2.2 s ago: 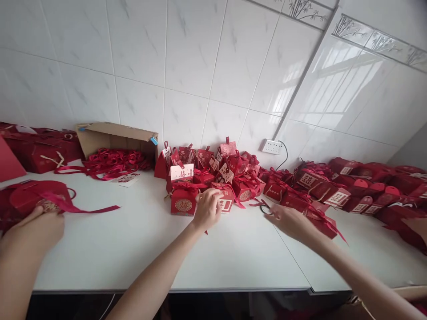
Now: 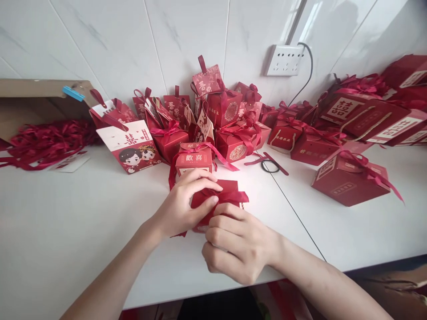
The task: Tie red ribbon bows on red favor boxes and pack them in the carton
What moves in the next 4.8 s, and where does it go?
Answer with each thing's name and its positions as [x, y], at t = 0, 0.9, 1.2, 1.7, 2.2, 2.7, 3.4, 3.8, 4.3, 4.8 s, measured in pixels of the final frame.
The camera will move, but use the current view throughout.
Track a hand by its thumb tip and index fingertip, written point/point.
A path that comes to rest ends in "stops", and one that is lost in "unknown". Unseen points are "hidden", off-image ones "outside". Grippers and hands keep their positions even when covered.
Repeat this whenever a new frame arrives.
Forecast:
red favor box with gold round emblem, ribbon bow and rope handles: [217, 203] [219, 201] [214, 207] [213, 215] [214, 214] [214, 215] [210, 212] [210, 214] [211, 218] [209, 217]
left hand: [214, 195]/[220, 190] [206, 185]/[208, 188] [210, 197]/[213, 197] [214, 200]/[214, 203] [215, 199]/[212, 203] [203, 189]/[193, 197] [197, 189]/[188, 197] [198, 188]/[190, 197] [198, 190]/[191, 202] [194, 196]/[177, 208]
right hand: [209, 245]/[208, 250] [203, 225]/[198, 222] [202, 242]/[205, 244] [228, 230]/[234, 228] [247, 231]/[252, 244] [225, 180]/[241, 200] [203, 250]/[196, 248] [208, 270]/[199, 264] [225, 193]/[243, 202] [229, 201]/[245, 206]

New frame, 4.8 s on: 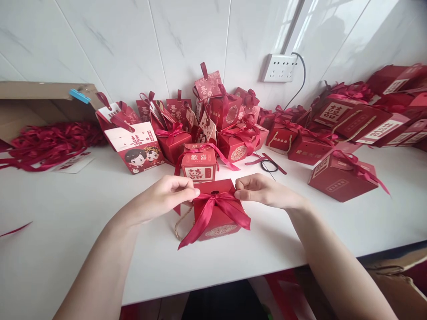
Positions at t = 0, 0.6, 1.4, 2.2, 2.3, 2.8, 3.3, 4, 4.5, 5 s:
red favor box with gold round emblem, ribbon bow and rope handles: [216, 211] [218, 210] [221, 210] [219, 210] [219, 210] [219, 210] [219, 219] [220, 211] [220, 212] [219, 216]
left hand: [201, 191]/[186, 203] [199, 195]/[199, 195] [206, 205]/[204, 201] [201, 192]/[197, 200] [201, 191]/[197, 199] [204, 193]/[199, 198] [208, 201]/[204, 201] [206, 198]/[199, 203] [203, 189]/[197, 207] [207, 193]/[201, 208]

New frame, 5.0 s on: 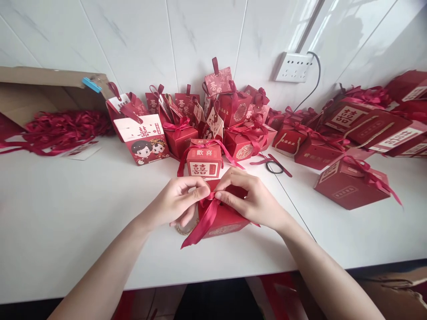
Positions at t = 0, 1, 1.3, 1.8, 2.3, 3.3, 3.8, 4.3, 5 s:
red favor box with gold round emblem, ribbon bow and rope handles: [222, 212] [221, 214] [221, 215] [218, 212] [217, 218] [219, 222] [216, 215] [222, 223] [224, 217]
left hand: [211, 188]/[203, 202] [212, 197]/[209, 199] [212, 199]/[210, 204] [209, 195]/[208, 194] [208, 191]/[205, 192] [193, 197]/[195, 209] [198, 192]/[198, 199] [215, 194]/[219, 196] [218, 195]/[219, 195]
right hand: [214, 194]/[215, 197] [215, 195]/[218, 202] [214, 195]/[218, 203] [240, 172]/[233, 180] [238, 183]/[242, 204] [242, 190]/[245, 202] [199, 230]/[194, 211] [215, 227]/[202, 224] [265, 202]/[261, 219]

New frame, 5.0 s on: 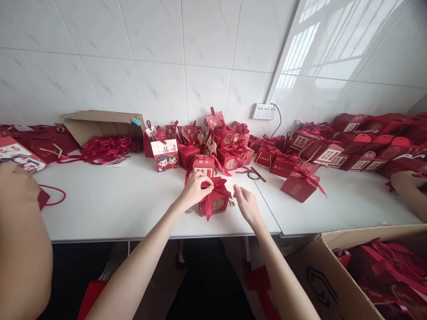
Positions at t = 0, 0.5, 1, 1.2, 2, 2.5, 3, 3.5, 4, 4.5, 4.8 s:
red favor box with gold round emblem, ribbon bow and rope handles: [214, 197] [214, 197] [214, 197] [212, 199] [227, 198] [324, 259] outside outside outside outside outside
left hand: [212, 187]/[212, 188] [211, 187]/[212, 189] [202, 178]/[197, 188] [198, 183]/[199, 190] [208, 190]/[207, 194] [279, 238]/[271, 253] [348, 274]/[355, 269] [361, 288]/[360, 294] outside outside outside/[417, 285]
right hand: [236, 185]/[237, 199] [230, 196]/[236, 208] [219, 174]/[227, 186] [222, 179]/[226, 189] [225, 214]/[241, 180] [294, 262]/[367, 246] outside outside outside outside outside

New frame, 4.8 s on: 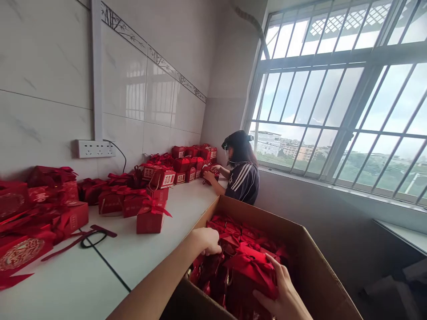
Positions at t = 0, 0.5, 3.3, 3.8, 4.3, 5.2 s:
red favor box with gold round emblem, ribbon bow and rope handles: [252, 278] [277, 260] [301, 270] [324, 252] [291, 266] hidden
left hand: [222, 248]/[216, 254] [219, 270]/[217, 274] outside/[296, 319] outside outside outside
right hand: [260, 283]/[266, 254] [295, 261]/[278, 258] [321, 276]/[307, 266] [330, 269]/[329, 246] [302, 282]/[297, 262] [273, 266]/[266, 249]

